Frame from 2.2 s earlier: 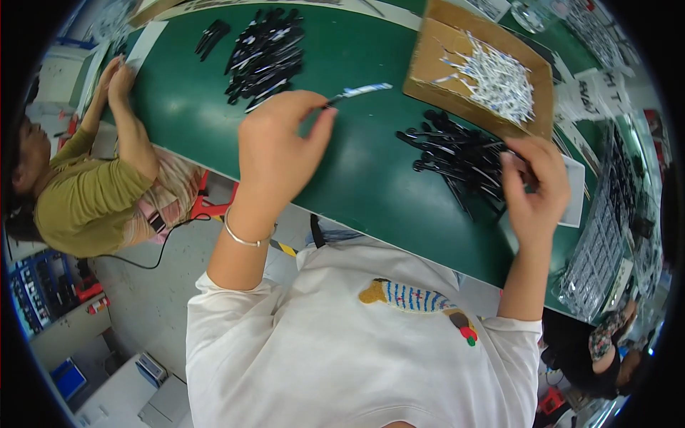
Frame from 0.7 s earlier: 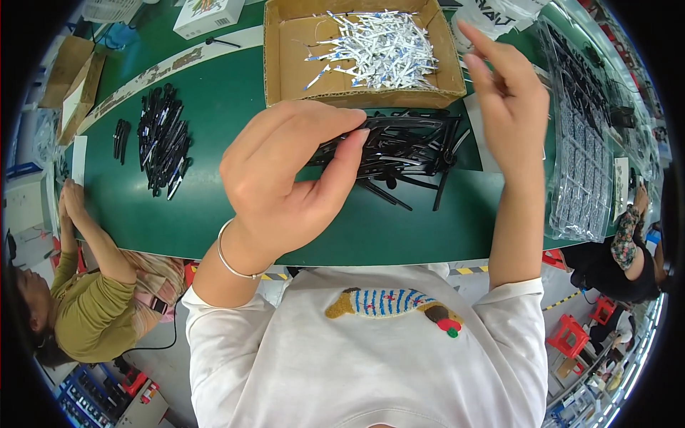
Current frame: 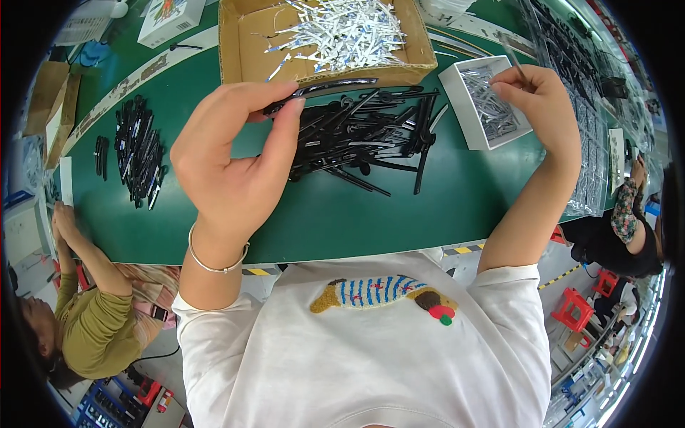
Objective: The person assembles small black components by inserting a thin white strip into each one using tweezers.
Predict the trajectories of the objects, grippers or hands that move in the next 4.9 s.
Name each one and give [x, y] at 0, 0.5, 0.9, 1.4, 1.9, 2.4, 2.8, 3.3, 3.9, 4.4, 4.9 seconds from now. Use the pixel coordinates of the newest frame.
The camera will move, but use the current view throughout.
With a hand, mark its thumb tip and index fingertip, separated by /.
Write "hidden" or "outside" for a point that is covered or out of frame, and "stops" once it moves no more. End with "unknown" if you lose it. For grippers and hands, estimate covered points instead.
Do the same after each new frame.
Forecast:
black curved plastic component: [319, 88] [322, 82] [324, 87] [332, 97] [335, 85] [351, 112] [339, 88] [341, 106] [350, 107] [346, 120] [347, 125]
metal tweezers: [515, 64] [526, 56] [510, 53] [494, 70] [382, 94] [389, 102] [406, 81] [422, 74] [418, 81] [412, 140] [421, 162]
left hand: [293, 103]/[287, 89] [294, 102]/[288, 86] [298, 106]/[293, 90] [307, 113]/[303, 97] [313, 109]/[317, 89] [320, 130]/[332, 116] [313, 113]/[316, 93] [320, 120]/[316, 109] [327, 128]/[326, 120] [327, 128]/[315, 113] [331, 132]/[333, 110]
right hand: [499, 87]/[498, 84] [508, 76]/[510, 79] [497, 79]/[505, 84] [491, 90]/[495, 83] [348, 121]/[374, 114] [340, 156]/[366, 117] [367, 131]/[371, 119] [378, 119]/[390, 113] [375, 109]/[392, 112] [377, 122]/[387, 112] [382, 125]/[380, 107]

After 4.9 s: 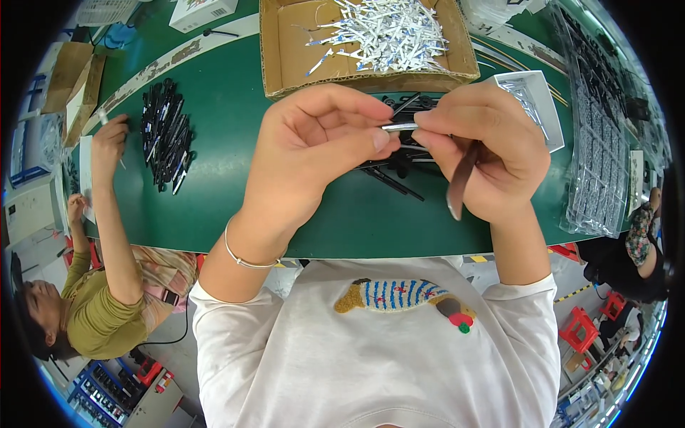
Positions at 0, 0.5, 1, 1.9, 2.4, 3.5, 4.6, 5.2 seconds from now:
black curved plastic component: [396, 126] [416, 140] [411, 140] [414, 142] [418, 140] [406, 140] [409, 143] [377, 115]
metal tweezers: [464, 171] [520, 174] [524, 169] [526, 132] [532, 147] [475, 117] [477, 110] [509, 102]
thin silver-white strip: [399, 127] [422, 139] [424, 134] [428, 134] [429, 132] [410, 136] [412, 139] [378, 114]
left hand: [379, 132]/[382, 110] [393, 167]/[398, 153] [385, 161]/[386, 146] [387, 159]/[392, 150] [386, 164]/[391, 153] [386, 156]/[389, 145] [391, 166]/[388, 154] [374, 130]/[378, 104]
right hand: [429, 130]/[431, 113] [438, 138]/[457, 119] [444, 134]/[456, 118] [444, 135]/[459, 117] [445, 128]/[458, 111] [427, 140]/[426, 131] [422, 128]/[420, 140] [513, 84]/[451, 105]

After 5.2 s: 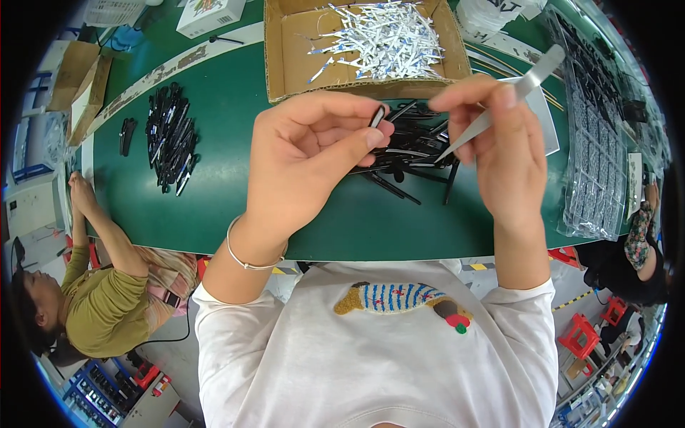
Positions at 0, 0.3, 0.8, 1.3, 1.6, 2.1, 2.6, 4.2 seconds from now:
black curved plastic component: [376, 119] [385, 135] [386, 151] [388, 153] [397, 162] [397, 175] [376, 156] [371, 195]
metal tweezers: [501, 105] [502, 148] [467, 211] [467, 211] [479, 218] [519, 142] [495, 178] [445, 177]
left hand: [373, 133]/[377, 109] [379, 147]/[381, 123] [368, 163]/[375, 143] [371, 164]/[378, 144] [373, 162]/[383, 149] [370, 171]/[382, 158] [385, 171]/[402, 146] [371, 173]/[388, 162]
right hand: [504, 87]/[447, 109] [487, 145]/[485, 122] [423, 190]/[437, 187] [420, 194]/[433, 192] [443, 195]/[447, 192] [468, 134]/[439, 122] [405, 185]/[420, 176] [446, 180]/[458, 162]

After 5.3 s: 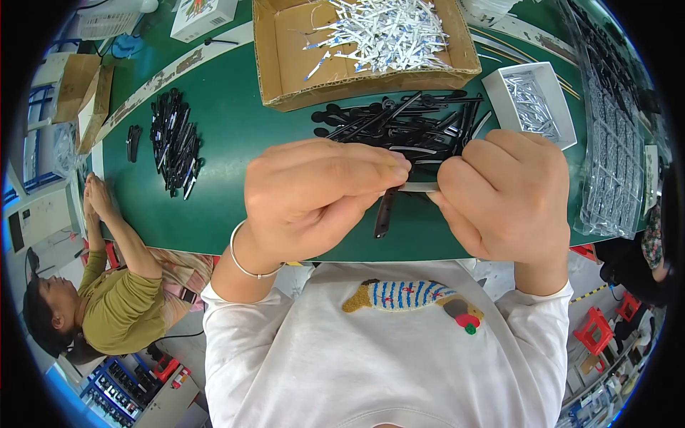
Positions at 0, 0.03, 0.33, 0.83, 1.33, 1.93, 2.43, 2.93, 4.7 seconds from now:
black curved plastic component: [385, 207] [383, 208] [395, 177] [262, 168] [200, 167] stops
metal tweezers: [430, 187] [434, 186] [485, 186] [401, 163] [458, 85] [492, 155] [433, 179] [446, 205] [414, 183]
black curved plastic component: hidden hidden hidden hidden [208, 184] [399, 122] [391, 140] [394, 143] [373, 97]
white and blue backing paper strip: hidden hidden hidden hidden hidden [413, 129] [399, 145] [422, 161] hidden
left hand: [385, 186]/[387, 174] [385, 184]/[387, 173] [376, 176]/[391, 167] [308, 178]/[306, 176] [207, 182]/[204, 177] [383, 138]/[384, 93] [377, 150]/[379, 125] [375, 161]/[378, 141] [343, 116]/[355, 89]
right hand: [440, 196]/[472, 184] [440, 194]/[471, 181] [452, 158]/[451, 113] [416, 163]/[410, 151] [448, 98]/[453, 86] [444, 146]/[436, 123] [440, 156]/[419, 137] [429, 169]/[435, 158] [422, 137]/[414, 117]

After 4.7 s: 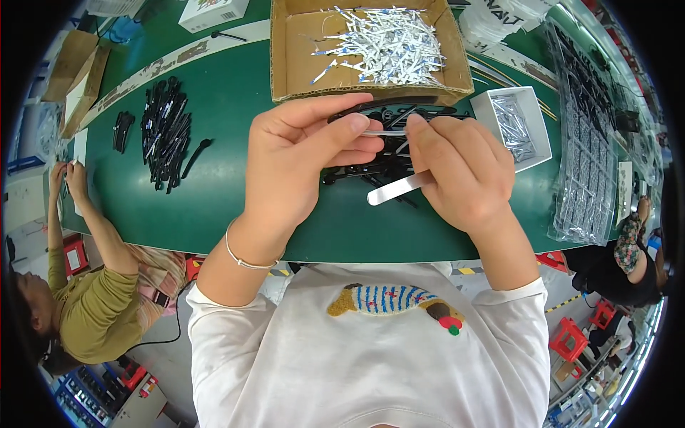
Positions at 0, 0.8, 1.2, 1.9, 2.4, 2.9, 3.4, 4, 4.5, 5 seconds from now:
metal tweezers: [412, 183] [474, 143] [481, 136] [479, 137] [477, 137] [454, 127] [503, 181] [508, 163] [508, 183] [475, 137]
black curved plastic component: [382, 104] [388, 115] [399, 122] [399, 125] [400, 125] [384, 131] [399, 139] [407, 147] [412, 150] [402, 137]
thin silver-white strip: [385, 133] [424, 145] [429, 129] [433, 128] [430, 124] [411, 124] [411, 136] [418, 143] [423, 142] [410, 131]
left hand: [355, 117]/[366, 95] [368, 133]/[369, 106] [373, 133]/[379, 116] [376, 136]/[382, 121] [379, 137]/[385, 123] [372, 140]/[375, 119] [374, 141]/[380, 127] [383, 167]/[387, 154] [387, 172]/[390, 157] [389, 159]/[387, 145]
right hand: [420, 144]/[417, 125] [407, 162]/[405, 157] [425, 139]/[437, 129] [429, 139]/[436, 129] [420, 133]/[434, 128] [404, 134]/[433, 132] [428, 138]/[446, 121] [436, 143]/[453, 129] [425, 149]/[439, 127] [416, 135]/[416, 137]

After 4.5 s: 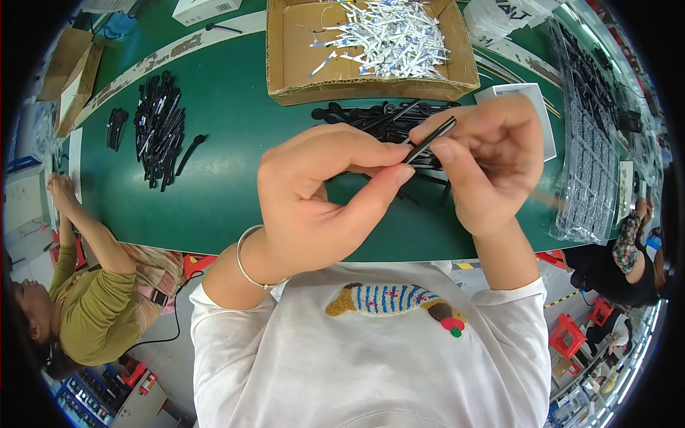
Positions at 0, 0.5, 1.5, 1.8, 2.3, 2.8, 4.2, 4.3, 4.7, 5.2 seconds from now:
metal tweezers: [519, 185] [485, 135] [490, 137] [488, 129] [494, 130] [486, 220] [495, 197] [494, 205] [488, 232] [468, 222]
black curved plastic component: [418, 148] [407, 133] [413, 147] [407, 139] [389, 146] [395, 176] [396, 187] [397, 187] [400, 183] [396, 165]
thin silver-white strip: [430, 139] [416, 127] [421, 141] [413, 135] hidden hidden hidden hidden hidden hidden
left hand: [391, 170]/[395, 154] [393, 156]/[392, 142] [394, 167]/[393, 157] [389, 158]/[391, 140] [374, 151]/[381, 129] [367, 177]/[385, 150] [374, 175]/[392, 159] [370, 175]/[389, 157] [370, 173]/[390, 154] [367, 157]/[388, 147]
right hand: [432, 147]/[448, 123] [423, 131]/[423, 134] [437, 135]/[426, 122] [432, 124]/[423, 112] [530, 95]/[480, 110] [469, 224]/[483, 214] [482, 219]/[487, 199] [483, 218]/[492, 201] [468, 223]/[478, 222] [455, 212]/[466, 212]

